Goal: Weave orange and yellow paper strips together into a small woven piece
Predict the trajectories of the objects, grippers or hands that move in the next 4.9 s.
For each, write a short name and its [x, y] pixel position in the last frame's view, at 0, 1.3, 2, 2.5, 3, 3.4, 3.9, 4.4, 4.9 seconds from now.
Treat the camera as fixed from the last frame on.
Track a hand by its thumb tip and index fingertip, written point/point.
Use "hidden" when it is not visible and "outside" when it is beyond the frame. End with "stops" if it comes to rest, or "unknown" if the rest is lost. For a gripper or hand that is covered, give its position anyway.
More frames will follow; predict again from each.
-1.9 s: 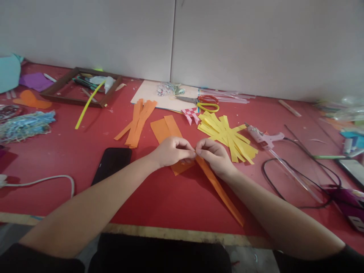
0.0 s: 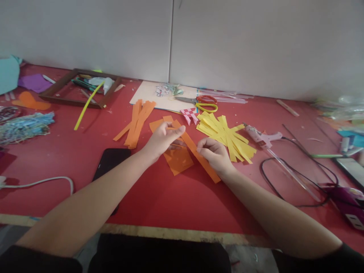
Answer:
folded orange paper strip: [196, 151] [169, 123] [190, 163] [189, 173] [188, 174] [188, 171] [189, 176] [188, 177] [195, 173]
left hand: [187, 127]/[176, 127] [163, 110]/[157, 119] [199, 157]/[192, 145] [198, 164]/[185, 153] [199, 167]/[188, 159] [200, 150]/[189, 152] [193, 137]/[191, 137] [193, 139]/[187, 140] [193, 136]/[184, 140]
right hand: [197, 149]/[199, 151] [197, 152]/[198, 154] [202, 139]/[200, 150] [201, 144]/[195, 139] [201, 144]/[194, 141] [200, 143]/[193, 140] [195, 148]/[193, 142] [194, 149]/[192, 142] [193, 150]/[194, 147]

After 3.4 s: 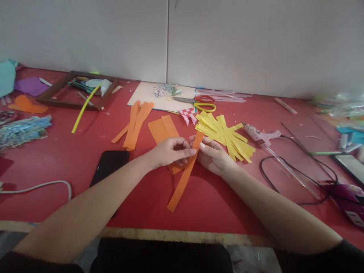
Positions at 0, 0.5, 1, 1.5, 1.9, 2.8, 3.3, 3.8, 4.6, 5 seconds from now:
folded orange paper strip: [187, 172] [188, 178] [187, 178] [195, 174] [206, 173] [195, 189] [203, 191] [204, 194] [201, 185] [202, 187]
left hand: [199, 151]/[188, 153] [192, 138]/[190, 138] [192, 140]/[186, 141] [191, 137]/[182, 141] [189, 136]/[181, 136] [195, 147]/[187, 147] [193, 152]/[188, 152] [192, 152]/[188, 154] [192, 142]/[186, 142] [193, 149]/[187, 150]
right hand: [199, 144]/[192, 141] [193, 149]/[191, 142] [192, 150]/[190, 143] [192, 151]/[193, 147] [195, 142]/[196, 145] [193, 146]/[191, 141] [192, 149]/[195, 148] [191, 151]/[194, 153] [192, 149]/[196, 151] [194, 145]/[195, 147]

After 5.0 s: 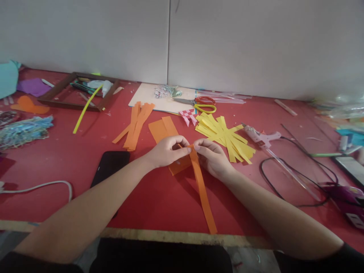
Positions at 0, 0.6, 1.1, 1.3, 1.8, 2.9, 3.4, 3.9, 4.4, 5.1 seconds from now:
folded orange paper strip: [202, 188] [206, 193] [206, 191] [204, 186] [191, 153] [172, 132] [175, 132] [189, 161] [187, 172] [189, 170]
left hand: [193, 149]/[187, 151] [193, 153]/[189, 156] [194, 150]/[190, 154] [192, 145]/[189, 150] [175, 127]/[172, 132] [171, 121]/[164, 126] [183, 125]/[175, 133] [200, 159]/[190, 161] [197, 176]/[192, 183] [195, 148]/[187, 150]
right hand: [194, 146]/[195, 148] [194, 150]/[195, 152] [194, 150]/[197, 151] [195, 150]/[196, 151] [194, 152]/[195, 153] [194, 153]/[197, 154] [194, 151]/[197, 152] [200, 140]/[198, 146] [197, 143]/[197, 151] [194, 150]/[198, 154]

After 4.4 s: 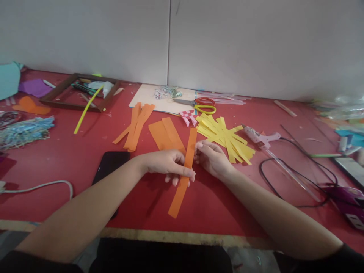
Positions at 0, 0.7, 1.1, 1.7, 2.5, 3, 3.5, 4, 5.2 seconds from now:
folded orange paper strip: [187, 172] [189, 170] [182, 194] [192, 186] [192, 186] [192, 188] [208, 183] [203, 192] [204, 195]
left hand: [197, 176]/[192, 183] [195, 149]/[187, 151] [195, 157]/[185, 147] [193, 148]/[184, 142] [192, 145]/[184, 141] [194, 147]/[185, 143] [197, 148]/[189, 150] [193, 151]/[189, 152] [193, 149]/[189, 152]
right hand: [197, 143]/[197, 151] [194, 150]/[198, 154] [184, 168]/[196, 173] [192, 151]/[189, 148] [191, 150]/[188, 143] [192, 152]/[192, 145] [195, 145]/[195, 146] [194, 148]/[195, 149] [193, 148]/[197, 150]

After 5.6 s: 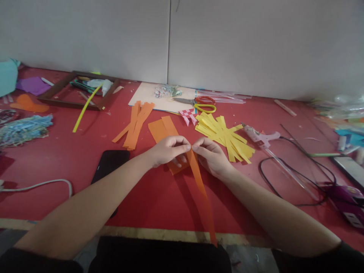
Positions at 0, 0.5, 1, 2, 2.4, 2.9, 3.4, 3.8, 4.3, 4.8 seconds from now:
folded orange paper strip: [204, 193] [204, 194] [202, 192] [201, 205] [202, 187] [209, 189] [193, 183] [193, 182] [198, 183] [193, 175]

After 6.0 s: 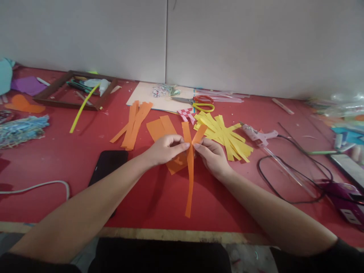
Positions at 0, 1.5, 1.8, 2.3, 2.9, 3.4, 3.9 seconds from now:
folded orange paper strip: [191, 167] [193, 164] [193, 161] [194, 161] [196, 161] [195, 158] [194, 155]
right hand: [195, 144]/[194, 149] [196, 143]/[194, 149] [195, 145]/[192, 147] [194, 144]/[193, 147] [195, 143]/[193, 147] [197, 143]/[199, 154] [195, 144]/[197, 152]

